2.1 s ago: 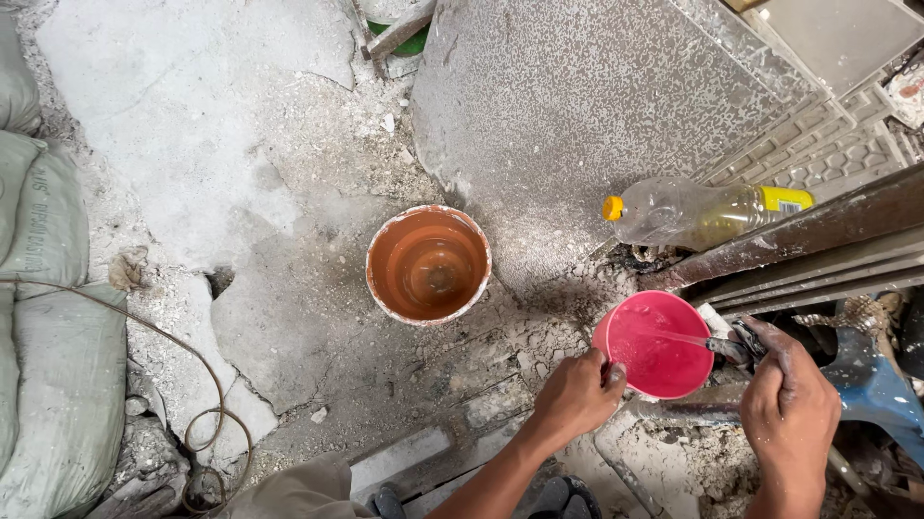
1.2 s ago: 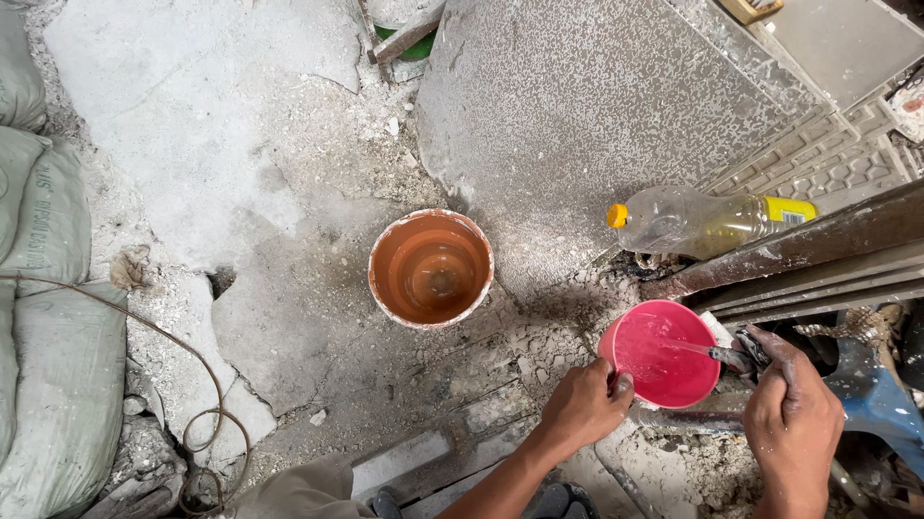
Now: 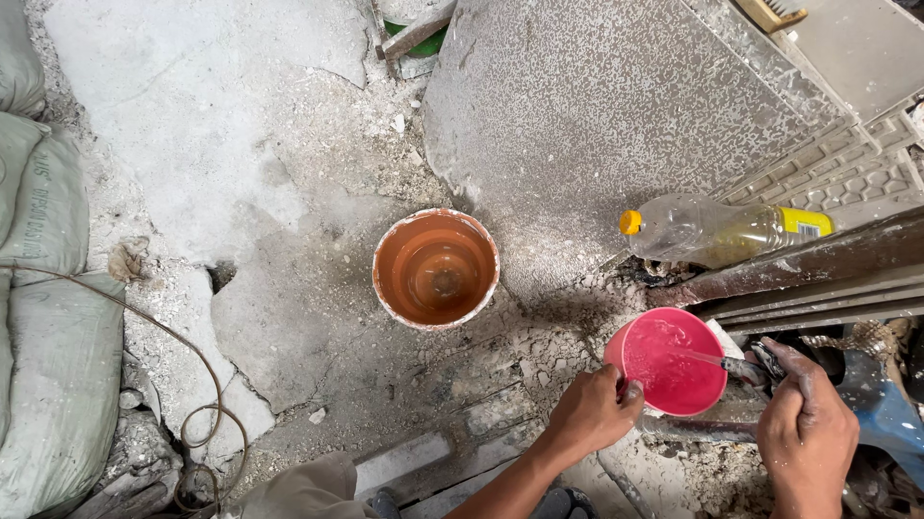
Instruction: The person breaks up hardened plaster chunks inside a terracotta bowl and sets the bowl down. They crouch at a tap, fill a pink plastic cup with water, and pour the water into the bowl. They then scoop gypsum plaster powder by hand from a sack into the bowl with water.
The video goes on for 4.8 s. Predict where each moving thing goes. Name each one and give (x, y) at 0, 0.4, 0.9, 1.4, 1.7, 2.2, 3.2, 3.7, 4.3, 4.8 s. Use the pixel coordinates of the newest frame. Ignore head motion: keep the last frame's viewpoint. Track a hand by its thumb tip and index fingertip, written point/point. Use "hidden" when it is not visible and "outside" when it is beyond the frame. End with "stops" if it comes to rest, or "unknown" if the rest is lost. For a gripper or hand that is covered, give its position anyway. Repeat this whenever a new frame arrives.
right hand: (802, 386)/(778, 350) (801, 387)/(777, 347) (801, 389)/(778, 349) (800, 383)/(776, 348) (800, 384)/(777, 346) (798, 399)/(777, 356) (802, 390)/(778, 352) (803, 390)/(778, 350) (796, 403)/(772, 358) (797, 409)/(773, 364)

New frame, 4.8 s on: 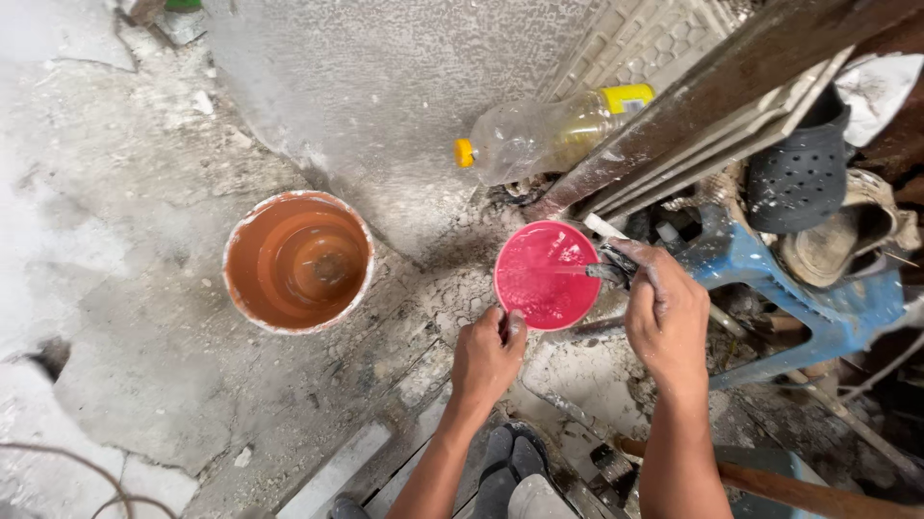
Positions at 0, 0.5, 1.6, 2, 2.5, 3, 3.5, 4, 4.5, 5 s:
pink plastic cup: (547, 275) (556, 266) (562, 269) (565, 270) (559, 274) (501, 263) (341, 264) (262, 285) (246, 308) (221, 310)
left hand: (518, 320)/(513, 331) (527, 307)/(518, 323) (536, 307)/(525, 326) (539, 308)/(532, 329) (531, 314)/(525, 331) (477, 306)/(468, 328) (339, 317)/(349, 336) (272, 329)/(281, 348) (263, 345)/(256, 361) (248, 344)/(243, 362)
right hand: (654, 278)/(625, 243) (638, 256)/(612, 226) (643, 252)/(616, 223) (644, 253)/(618, 223) (649, 271)/(615, 263) (677, 259)/(649, 271) (421, 248)/(410, 260) (375, 267)/(379, 252) (369, 270)/(367, 262) (375, 269)/(378, 261)

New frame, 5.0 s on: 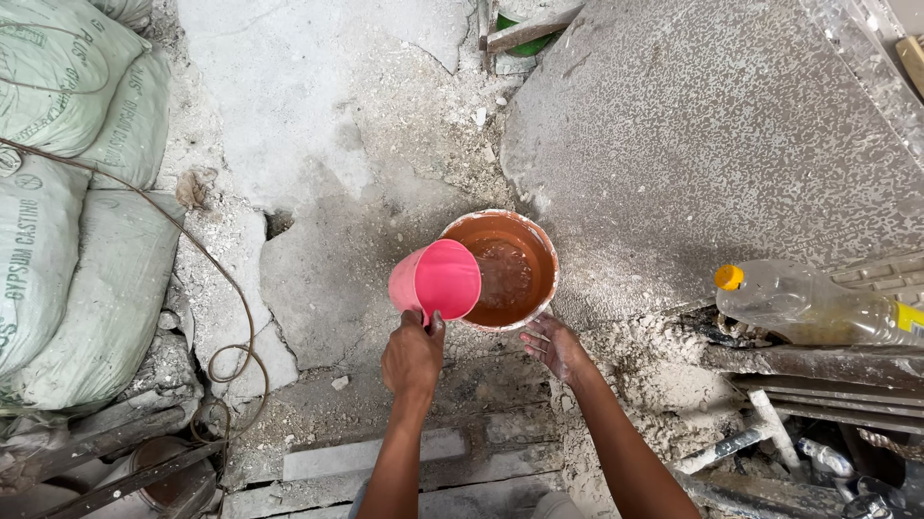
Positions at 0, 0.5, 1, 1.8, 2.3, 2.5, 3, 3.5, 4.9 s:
pink plastic cup: (436, 281) (434, 280) (432, 269) (446, 252) (467, 265) (465, 279) (585, 297) (703, 421) (723, 416)
left hand: (438, 317)/(423, 327) (439, 316)/(423, 323) (438, 307)/(426, 312) (450, 297)/(436, 295) (453, 313)/(448, 304) (451, 325)/(448, 315) (559, 333)/(543, 330) (668, 443)/(645, 434) (673, 436)/(654, 439)
right hand: (540, 319)/(539, 312) (541, 321)/(539, 313) (548, 322)/(539, 316) (546, 318)/(539, 311) (545, 323)/(543, 315) (552, 323)/(549, 320) (775, 466)/(764, 432) (832, 453)/(854, 437) (867, 495)/(852, 449)

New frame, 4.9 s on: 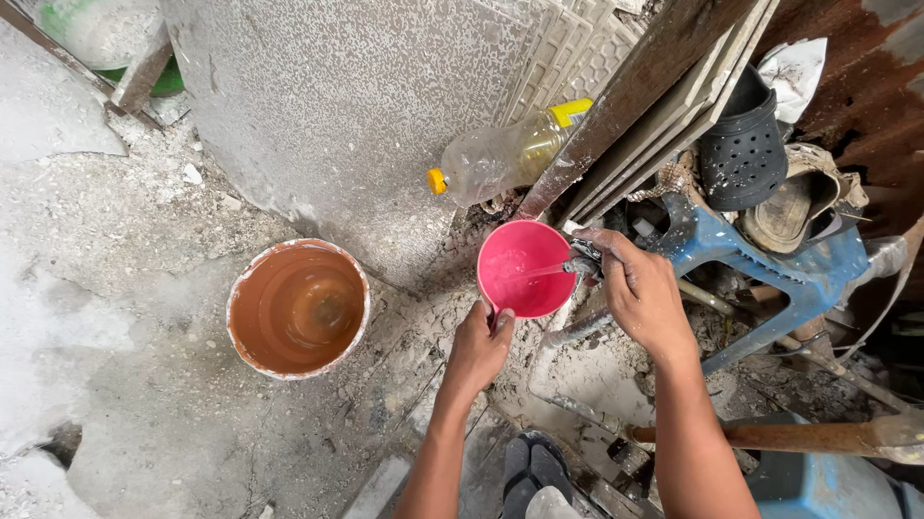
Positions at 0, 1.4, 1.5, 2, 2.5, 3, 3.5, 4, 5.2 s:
pink plastic cup: (527, 268) (515, 258) (517, 258) (508, 254) (506, 254) (502, 254) stops
left hand: (508, 313)/(502, 325) (508, 302)/(502, 314) (510, 301)/(502, 313) (502, 299)/(497, 309) (495, 298)/(494, 311) (487, 299)/(489, 314) stops
right hand: (611, 255)/(585, 231) (616, 249)/(587, 227) (618, 248)/(589, 227) (618, 245)/(588, 226) (618, 246)/(588, 227) (618, 244)/(587, 225) (619, 245)/(588, 226) (620, 245)/(589, 227) (620, 256)/(587, 258)

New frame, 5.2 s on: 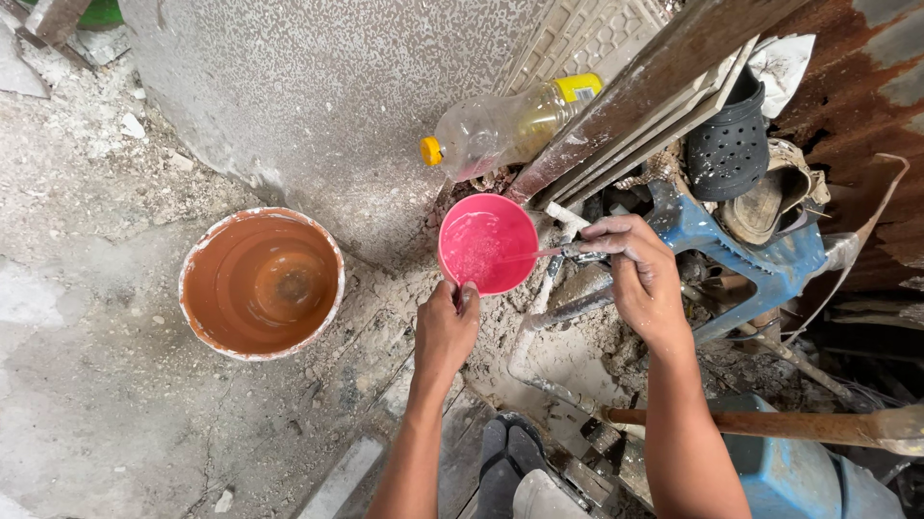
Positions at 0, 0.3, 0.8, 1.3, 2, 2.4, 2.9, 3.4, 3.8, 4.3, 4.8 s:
pink plastic cup: (488, 245) (486, 249) (420, 252) (207, 300) (126, 311) (178, 272) outside outside outside outside outside
terracotta bowl: (261, 284) (261, 284) (261, 284) (261, 284) (261, 284) (261, 284) (261, 284) (261, 284) (261, 284) (275, 273) (280, 449)
left hand: (469, 287)/(468, 304) (469, 291)/(467, 307) (419, 299)/(409, 310) (264, 337)/(245, 345) (215, 349)/(196, 355) (240, 338)/(223, 328) (326, 112)/(327, 62) outside (194, 246)/(147, 227) (232, 316)/(230, 319) outside
right hand: (618, 247)/(585, 248) (625, 250)/(601, 263) (627, 246)/(626, 246) (368, 289)/(350, 291) (370, 311)/(361, 304) (387, 289)/(371, 292) (479, 294)/(465, 299) (492, 331)/(475, 335) (395, 301)/(385, 304) (313, 228)/(334, 223) (348, 343)/(376, 353)

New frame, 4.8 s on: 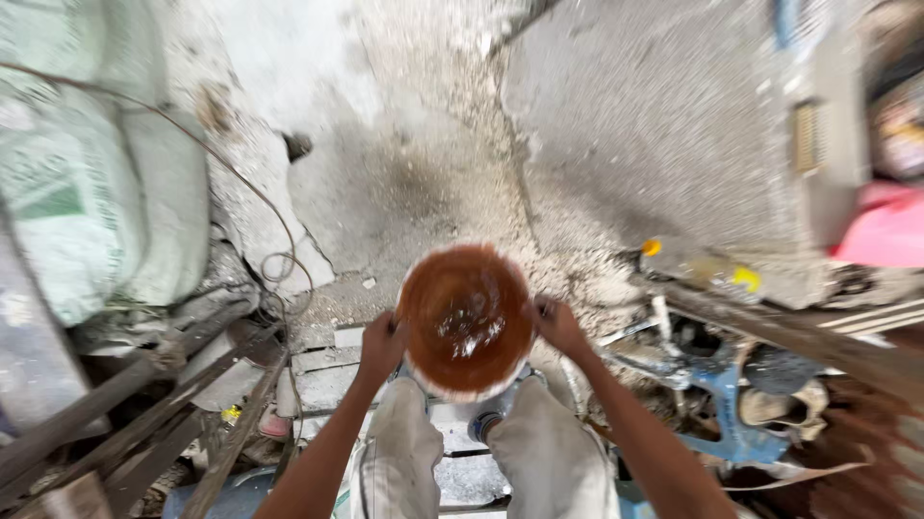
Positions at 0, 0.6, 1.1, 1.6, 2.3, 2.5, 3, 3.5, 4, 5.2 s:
left hand: (407, 323)/(399, 328) outside outside unknown
right hand: (526, 305)/(528, 316) (555, 415)/(594, 466) outside outside unknown

